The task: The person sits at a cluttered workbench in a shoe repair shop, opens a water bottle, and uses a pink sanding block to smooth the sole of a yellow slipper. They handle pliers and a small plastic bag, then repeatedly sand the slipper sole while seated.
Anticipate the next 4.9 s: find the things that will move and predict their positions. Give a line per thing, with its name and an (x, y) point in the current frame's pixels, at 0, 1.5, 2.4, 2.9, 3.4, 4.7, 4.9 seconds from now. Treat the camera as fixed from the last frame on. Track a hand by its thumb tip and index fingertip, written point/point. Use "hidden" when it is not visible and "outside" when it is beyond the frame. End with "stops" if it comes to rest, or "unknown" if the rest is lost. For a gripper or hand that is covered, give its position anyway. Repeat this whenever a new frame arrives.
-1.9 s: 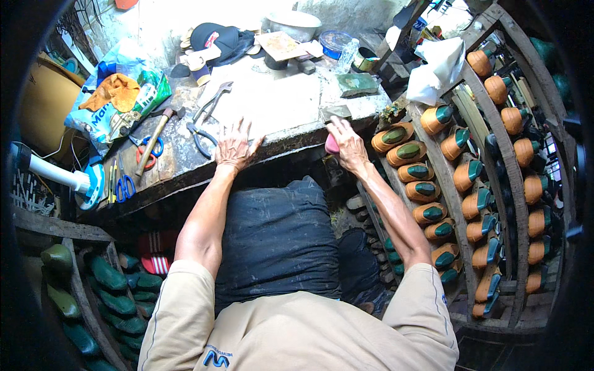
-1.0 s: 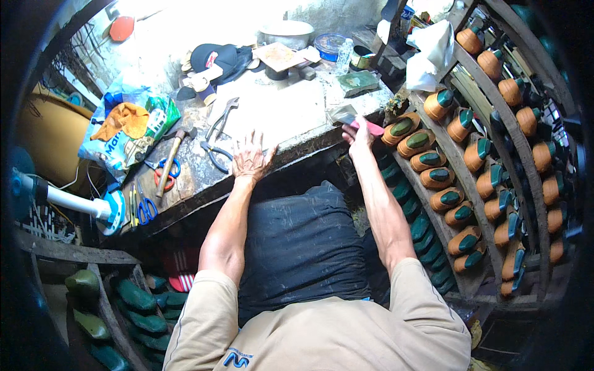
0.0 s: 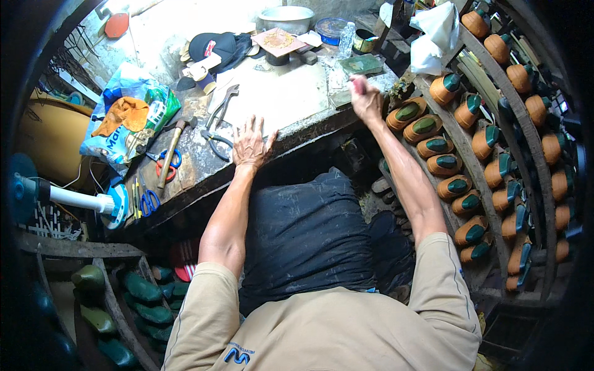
pink-handled knife: (357, 86) (360, 89) (369, 105) (349, 94) (340, 127) (369, 105) (372, 107)
right hand: (352, 89)/(353, 87) (355, 89)/(355, 86) (368, 99)/(370, 101) (346, 98)/(344, 89) (350, 128)/(337, 112) (360, 90)/(360, 95) (365, 98)/(365, 100)

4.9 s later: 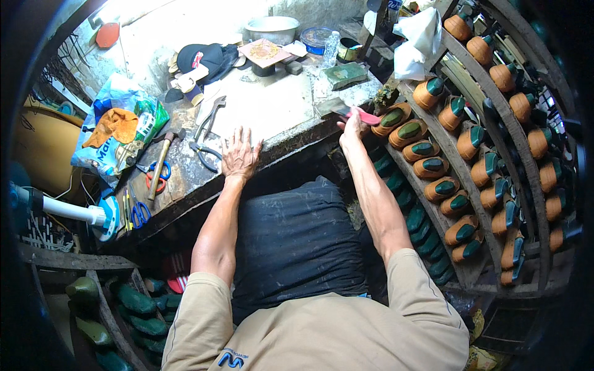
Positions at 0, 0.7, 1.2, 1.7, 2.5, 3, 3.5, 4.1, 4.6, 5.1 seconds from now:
pink-handled knife: (357, 115) (333, 126) (334, 108) (349, 115) (324, 166) (381, 162) (422, 145) (392, 168) (344, 197) (387, 174)
tan shoe on green last: (458, 27) (458, 27) (458, 27) (458, 27) (458, 27) (462, 32) (461, 28) (311, 212) (283, 230) (292, 222)
left hand: (260, 141)/(247, 128) (260, 141)/(247, 129) (260, 142)/(247, 129) (260, 142)/(246, 129) (349, 96)/(347, 86) (471, 44)/(463, 29) (465, 17)/(448, 10) (288, 198)/(301, 189) (278, 205)/(257, 194) (282, 166)/(298, 179)
right hand: (350, 106)/(350, 108) (339, 127)/(330, 117) (332, 109)/(327, 102) (351, 108)/(347, 109) (327, 163)/(328, 162) (376, 161)/(383, 163) (420, 130)/(410, 143) (377, 165)/(381, 169) (333, 208)/(338, 195) (378, 175)/(376, 172)

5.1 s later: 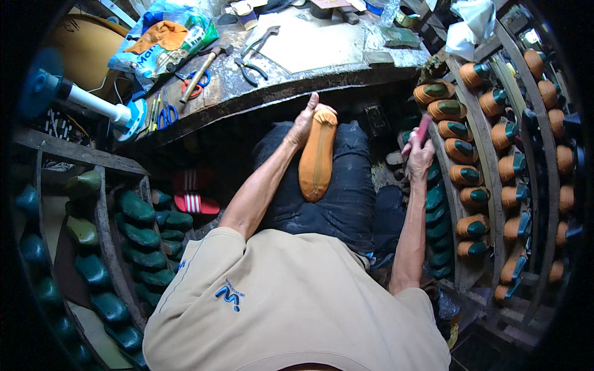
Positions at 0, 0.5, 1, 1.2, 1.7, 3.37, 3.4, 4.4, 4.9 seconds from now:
pink-handled knife: (420, 135) (372, 100) (356, 123) (357, 121) (357, 123) (353, 119) (353, 120) (351, 114) (356, 132)
tan shoe on green last: (317, 154) (326, 165) (319, 178) (319, 178) (319, 180) (324, 188) stops
left hand: (321, 96)/(334, 114) (330, 114)/(336, 121) (318, 126)/(329, 128) (316, 128)/(326, 130) (317, 131)/(327, 132) (327, 144)/(333, 138) stops
right hand: (411, 133)/(410, 130) (380, 83)/(404, 79) (363, 105)/(386, 105) (362, 106)/(386, 106) (363, 108)/(390, 107) (353, 101)/(377, 89) (352, 101)/(376, 89) (349, 96)/(372, 82) (352, 116)/(378, 97)

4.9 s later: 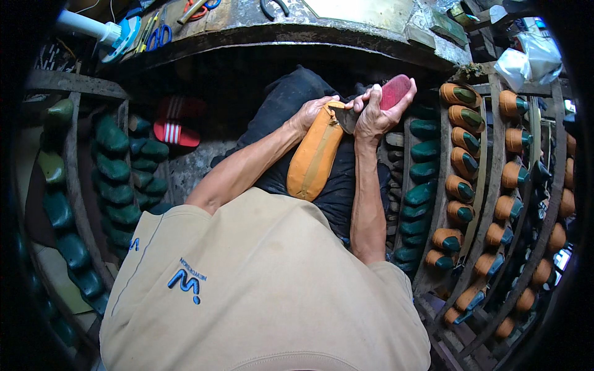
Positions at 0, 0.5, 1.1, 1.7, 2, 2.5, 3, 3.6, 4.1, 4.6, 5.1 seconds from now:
pink-handled knife: (373, 105) (382, 123) (360, 89) (359, 85) (360, 90) (357, 88) (357, 87) (389, 104) (390, 116) (408, 137) (404, 22)
tan shoe on green last: (315, 153) (319, 151) (317, 155) (317, 155) (317, 155) (317, 155) (317, 154) (317, 149) (314, 150) (315, 148) (346, 77)
left hand: (335, 103)/(344, 100) (337, 99)/(348, 106) (340, 106)/(349, 98) (342, 109)/(350, 108) (345, 111)/(350, 109) (343, 110)/(349, 102) (341, 105)/(347, 105) (335, 97)/(347, 105) (331, 96)/(343, 109) (342, 105)/(344, 104) (354, 108)/(381, 38)
right hand: (374, 86)/(409, 78) (383, 101)/(413, 86) (364, 70)/(396, 55) (364, 69)/(395, 53) (366, 71)/(397, 54) (361, 70)/(390, 49) (358, 73)/(384, 49) (389, 84)/(421, 76) (380, 97)/(415, 87) (407, 117)/(438, 110) (388, 30)/(393, 20)

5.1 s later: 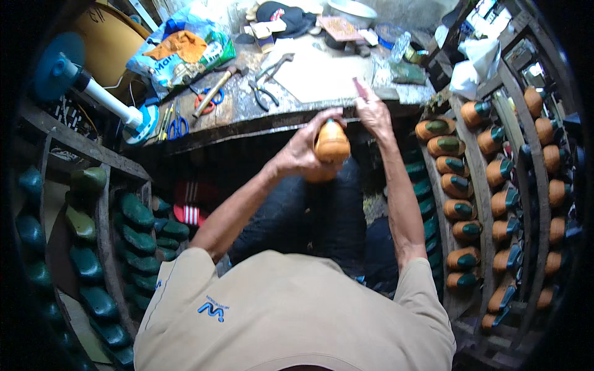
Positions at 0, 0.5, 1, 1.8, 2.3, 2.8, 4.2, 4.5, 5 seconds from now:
pink-handled knife: (361, 91) (336, 80) (336, 80) (336, 80) (336, 80) (336, 80) (321, 82) (317, 78) (398, 109)
tan shoe on green last: (329, 148) (337, 183) (505, 91) (514, 65) stops
tan shoe on green last: (535, 100) (535, 100) (535, 100) (535, 100) (535, 100) (535, 100) (324, 178) (324, 178) (326, 198)
left hand: (340, 170)/(347, 111) (332, 195)/(338, 147) (476, 90)/(511, 63) unknown
right hand: (356, 98)/(358, 88) (331, 102)/(332, 99) (492, 98)/(525, 98) unknown

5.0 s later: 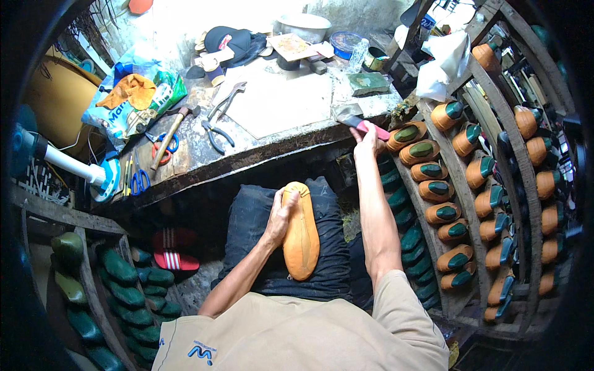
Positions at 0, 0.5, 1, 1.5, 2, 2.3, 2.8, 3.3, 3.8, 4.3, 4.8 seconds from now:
pink-handled knife: (363, 125) (346, 128) (374, 107) (343, 171) (332, 191) (331, 190) (330, 193) (331, 196) (334, 201) (327, 214) (315, 179)
tan shoe on green last: (300, 231) (294, 240) (294, 246) (296, 247) stops
left hand: (294, 193)/(295, 189) (279, 190)/(299, 200) (280, 194)/(298, 206) (289, 196)/(304, 209) (286, 197)/(302, 204) (287, 197)/(303, 204) (288, 198)/(303, 204) (289, 197)/(304, 205) (289, 198)/(305, 208) (289, 197)/(307, 206) (297, 203)/(306, 202)
right hand: (369, 119)/(376, 129) (348, 125)/(344, 116) (371, 102)/(369, 105) (350, 154)/(363, 143) (336, 174)/(364, 169) (334, 173)/(363, 168) (333, 176)/(363, 167) (332, 180)/(360, 168) (333, 187)/(361, 171) (328, 196)/(350, 172) (312, 164)/(338, 141)

